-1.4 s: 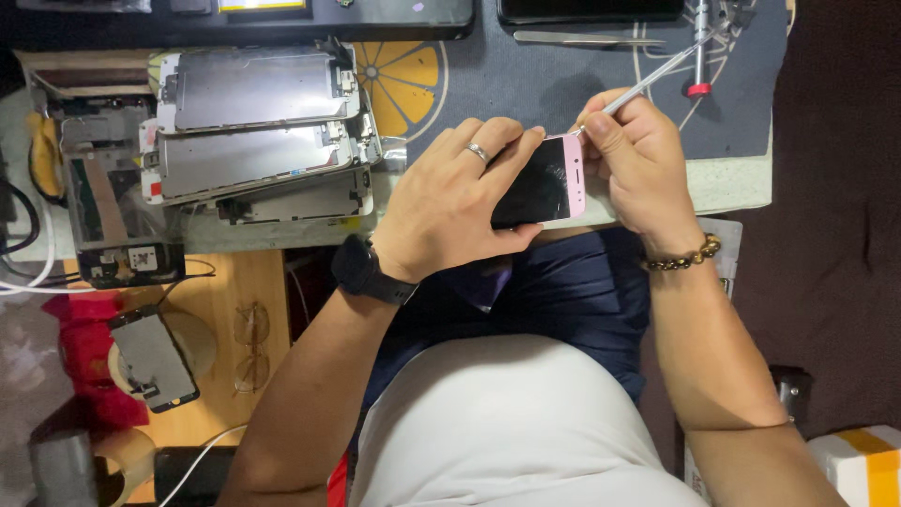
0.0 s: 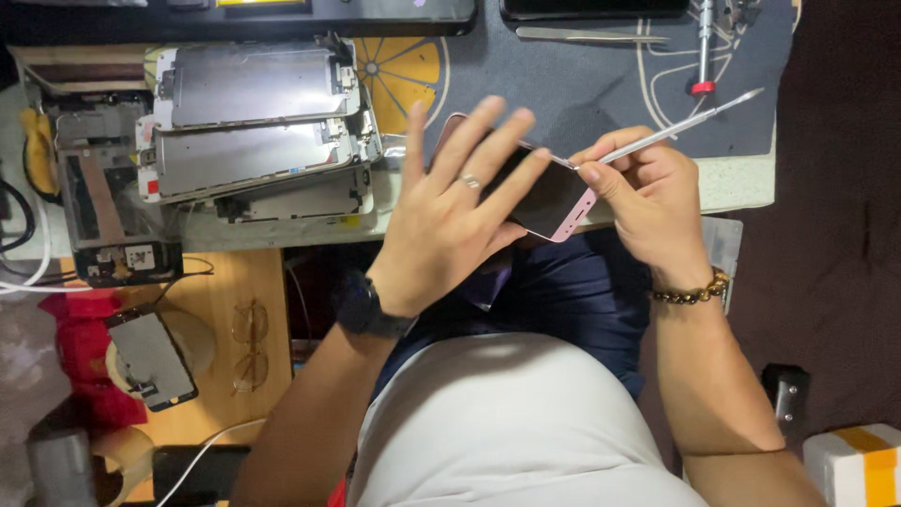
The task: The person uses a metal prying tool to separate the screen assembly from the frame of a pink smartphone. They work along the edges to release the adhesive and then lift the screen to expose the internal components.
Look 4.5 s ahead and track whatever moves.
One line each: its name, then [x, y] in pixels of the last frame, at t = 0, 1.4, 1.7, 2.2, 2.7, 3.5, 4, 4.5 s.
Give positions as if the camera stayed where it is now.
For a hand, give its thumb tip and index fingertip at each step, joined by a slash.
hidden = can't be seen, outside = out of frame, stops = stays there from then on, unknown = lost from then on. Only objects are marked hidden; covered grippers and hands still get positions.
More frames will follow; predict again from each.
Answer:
pink smartphone: [514, 179] [471, 153] [473, 153] [476, 156] [468, 154] [467, 144] [458, 175] [455, 201]
metal prying tool: [664, 132] [609, 200] [610, 186] [614, 173] [604, 155] [605, 157] [611, 90] [533, 115]
left hand: [526, 231]/[545, 151] [498, 148]/[429, 63] [504, 150]/[436, 64] [498, 156]/[443, 61] [490, 152]/[434, 59] [493, 138]/[427, 56] [494, 176]/[405, 62] [490, 222]/[419, 122]
right hand: [588, 167]/[592, 154] [517, 189]/[526, 180] [516, 176]/[525, 173] [513, 168]/[518, 163] [508, 168]/[514, 159] [514, 167]/[520, 160] [574, 148]/[591, 141] [541, 133]/[556, 113]

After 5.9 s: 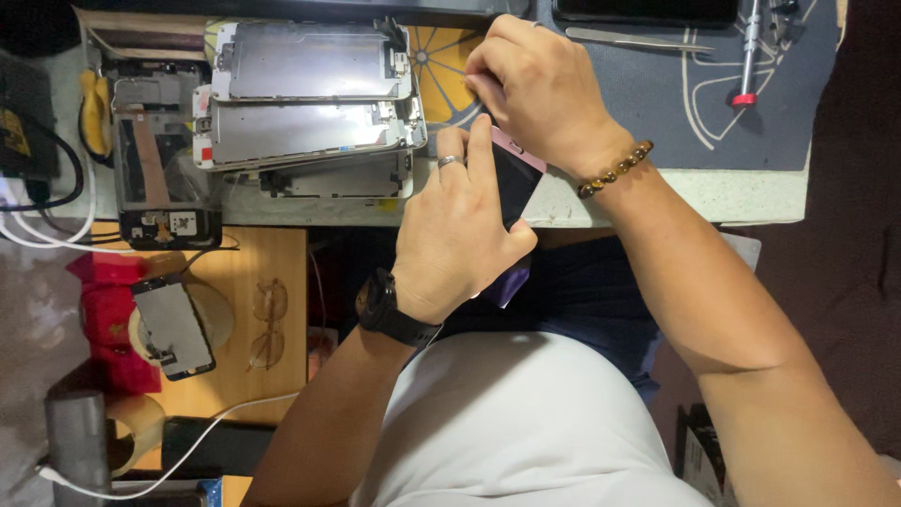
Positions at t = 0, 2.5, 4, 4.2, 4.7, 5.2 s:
pink smartphone: [504, 194] [504, 192] [557, 113] [555, 111] [542, 106] [542, 111]
left hand: [524, 219]/[477, 116] [525, 221]/[479, 113] [543, 150]/[605, 58] [546, 150]/[601, 57] [504, 146]/[533, 58] [506, 152]/[538, 57]
right hand: [473, 78]/[481, 69] [565, 31]/[556, 29] [588, 155]/[606, 77] [591, 165]/[612, 83] [601, 157]/[622, 78] [599, 161]/[629, 101]

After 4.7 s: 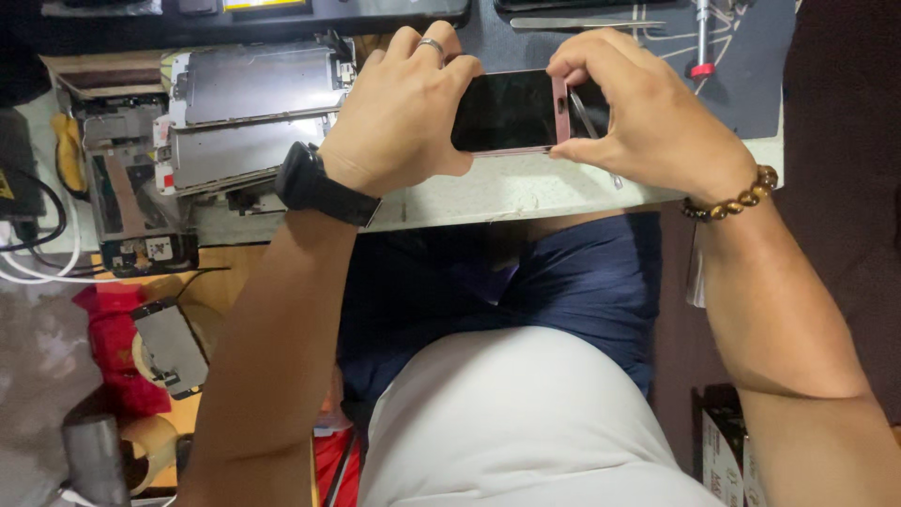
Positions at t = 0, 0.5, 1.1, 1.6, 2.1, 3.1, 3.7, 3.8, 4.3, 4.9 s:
left hand: [460, 154]/[472, 68] [461, 160]/[474, 66] [462, 161]/[472, 68] [459, 159]/[472, 66] [461, 162]/[480, 69] [459, 196]/[455, 152] [461, 192]/[453, 151] [461, 194]/[453, 150] [442, 189]/[445, 143] [436, 166]/[447, 78]
right hand: [550, 155]/[552, 76] [552, 159]/[566, 97] [544, 162]/[553, 70] [537, 166]/[549, 75] [530, 170]/[534, 91] [524, 176]/[502, 128] [531, 181]/[518, 103] [527, 181]/[518, 103] [527, 178]/[511, 100] [536, 168]/[529, 84]

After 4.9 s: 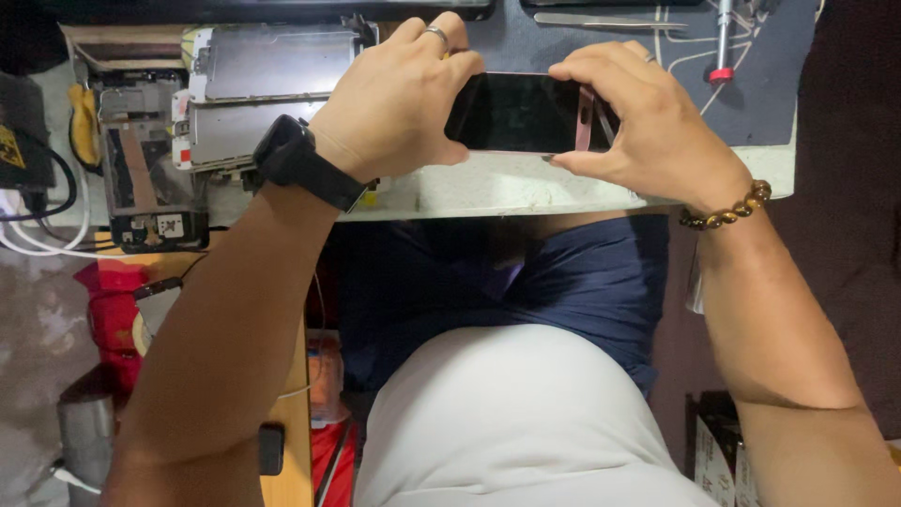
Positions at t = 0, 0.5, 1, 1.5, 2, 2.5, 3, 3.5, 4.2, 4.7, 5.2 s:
metal prying tool: hidden hidden [617, 121] [573, 190] [546, 214] [529, 205] [553, 199] [578, 204] [633, 188] [663, 168] [661, 137]
left hand: [456, 155]/[472, 65] [484, 152]/[494, 65] [477, 146]/[487, 60] [483, 145]/[479, 66] [482, 146]/[481, 64] [485, 143]/[484, 61] [481, 142]/[484, 57] [484, 141]/[485, 59] [477, 148]/[482, 58] [472, 150]/[496, 59] [474, 148]/[497, 60]
right hand: [558, 160]/[555, 73] [560, 160]/[565, 65] [620, 139]/[625, 121] [563, 186]/[577, 180] [531, 204]/[545, 200] [522, 220]/[517, 200] [544, 214]/[542, 195] [566, 204]/[569, 190] [617, 185]/[606, 171] [651, 174]/[644, 161] [647, 138]/[641, 132]

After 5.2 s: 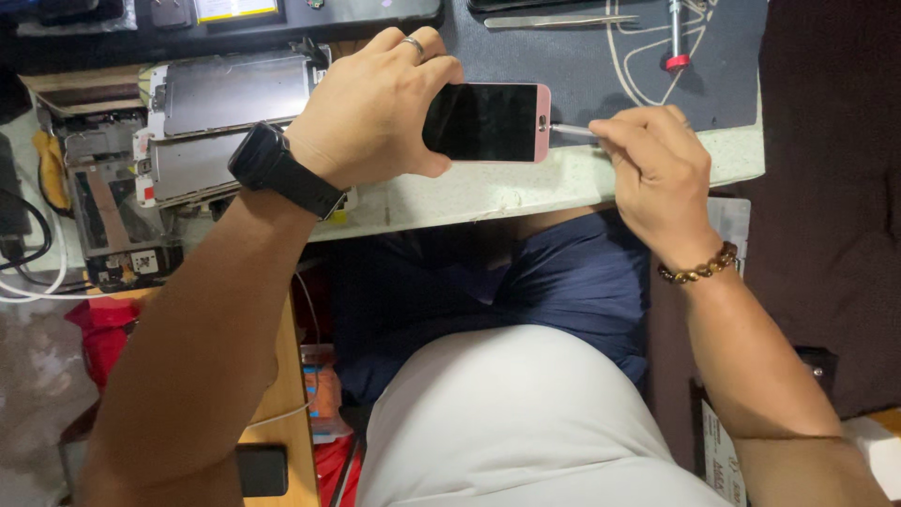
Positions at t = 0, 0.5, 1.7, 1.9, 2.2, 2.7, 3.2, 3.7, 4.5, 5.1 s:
pink smartphone: [467, 123] [467, 124] [476, 142] [479, 138] [478, 124] [478, 119] [473, 123] [468, 131] stops
metal prying tool: [619, 137] [616, 124] [556, 82] [566, 91] hidden hidden hidden [539, 92] [539, 92] [572, 96]
left hand: [439, 162]/[452, 75] [441, 163]/[451, 73] [428, 163]/[473, 89] [436, 166]/[467, 88] [448, 163]/[459, 76] [447, 161]/[458, 68] [436, 156]/[441, 57] [431, 166]/[430, 59] [422, 179]/[414, 68] [420, 169]/[410, 96]
right hand: [607, 138]/[600, 133] [596, 121]/[595, 114] [552, 87]/[546, 83] [574, 94]/[568, 90] [573, 108]/[569, 93] [502, 182]/[535, 106] [506, 183]/[528, 99] [517, 180]/[531, 123] [517, 183]/[527, 132] [593, 109]/[592, 97]

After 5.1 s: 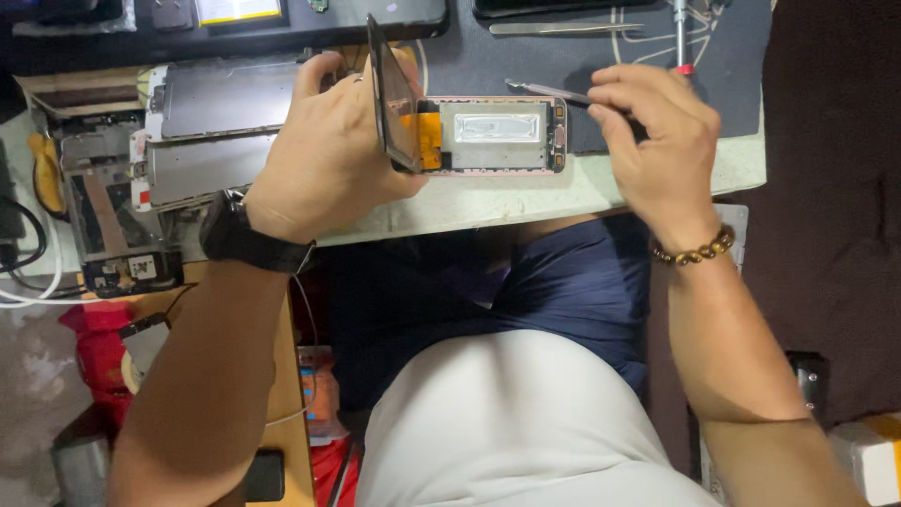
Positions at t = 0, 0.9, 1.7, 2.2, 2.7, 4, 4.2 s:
pink smartphone: [476, 135] [499, 136] [512, 147] [514, 147] [509, 150] [504, 156] [502, 154]
metal prying tool: [580, 97] [580, 81] [571, 40] stops
metal tweezers: [565, 28] [622, 54] [600, 31] [691, 87] [584, 207] [550, 158] [533, 163]
left hand: [423, 169]/[414, 94] [457, 171]/[435, 102] [486, 199]/[456, 125] [486, 203]/[452, 121] [483, 208]/[451, 126] [484, 211]/[458, 139] [486, 210]/[457, 133]
right hand: [601, 110]/[600, 99] [645, 82]/[645, 75] [623, 43]/[618, 39] [634, 100]/[618, 104] [553, 203]/[557, 190] [521, 168]/[536, 157] [509, 171]/[524, 157]

